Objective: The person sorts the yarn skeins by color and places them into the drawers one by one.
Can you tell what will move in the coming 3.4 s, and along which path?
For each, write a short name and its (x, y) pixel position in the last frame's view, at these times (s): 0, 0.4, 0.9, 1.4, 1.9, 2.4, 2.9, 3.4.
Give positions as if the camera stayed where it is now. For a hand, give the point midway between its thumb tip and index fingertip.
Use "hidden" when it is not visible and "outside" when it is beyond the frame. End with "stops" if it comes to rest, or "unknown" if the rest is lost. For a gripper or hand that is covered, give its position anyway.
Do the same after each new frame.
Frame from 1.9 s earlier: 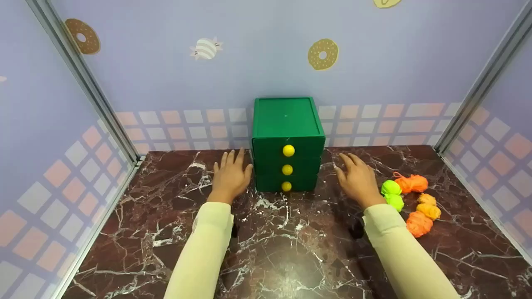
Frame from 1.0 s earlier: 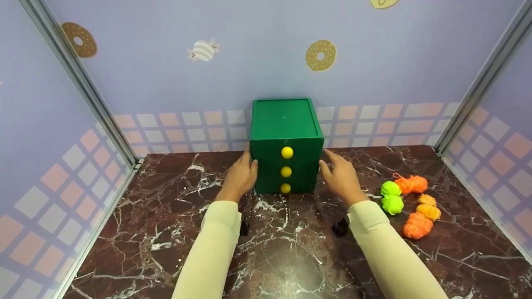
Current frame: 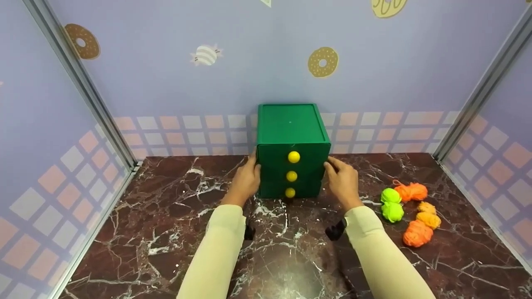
green drawer with yellow knob: (293, 154) (298, 152) (299, 152) (299, 152) (299, 152) (298, 153) (298, 158) (300, 165)
left hand: (256, 152) (262, 153) (260, 146) (259, 124) (268, 125) stops
right hand: (323, 155) (327, 153) (328, 159) (314, 152) (293, 150) (291, 152) (292, 157) (294, 165)

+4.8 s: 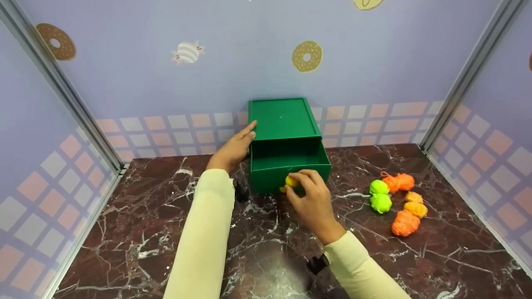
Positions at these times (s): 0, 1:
right hand: (285, 177) (301, 175)

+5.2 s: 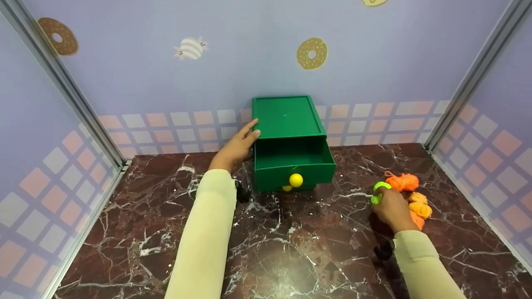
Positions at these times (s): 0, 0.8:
neon green yarn skein: (377, 199) (372, 183)
right hand: (371, 198) (365, 180)

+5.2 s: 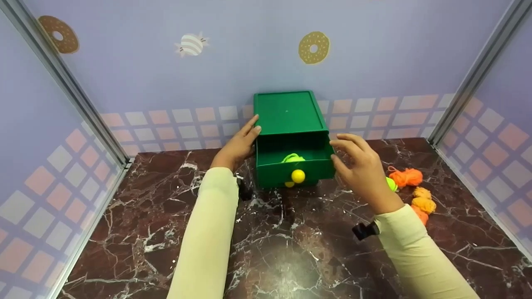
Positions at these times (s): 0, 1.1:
right hand: (328, 146) (355, 149)

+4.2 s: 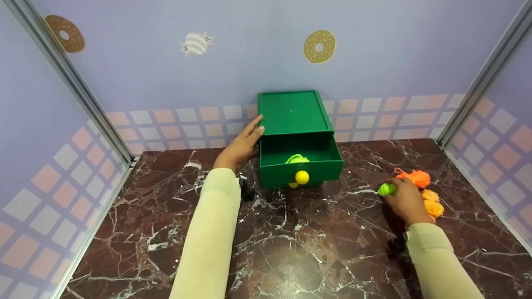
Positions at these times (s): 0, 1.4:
neon green yarn skein: (387, 189) (378, 180)
right hand: (382, 185) (372, 176)

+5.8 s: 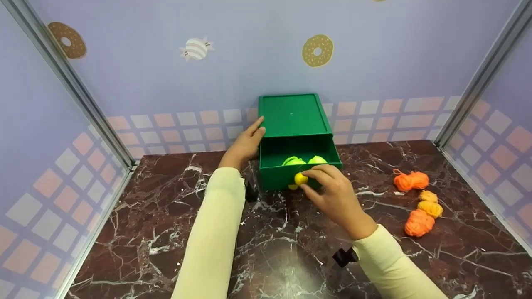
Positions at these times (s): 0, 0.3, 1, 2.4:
green drawer with yellow knob: (300, 172) (300, 172) (299, 165) (297, 146)
right hand: (299, 177) (297, 178) (294, 170) (291, 146)

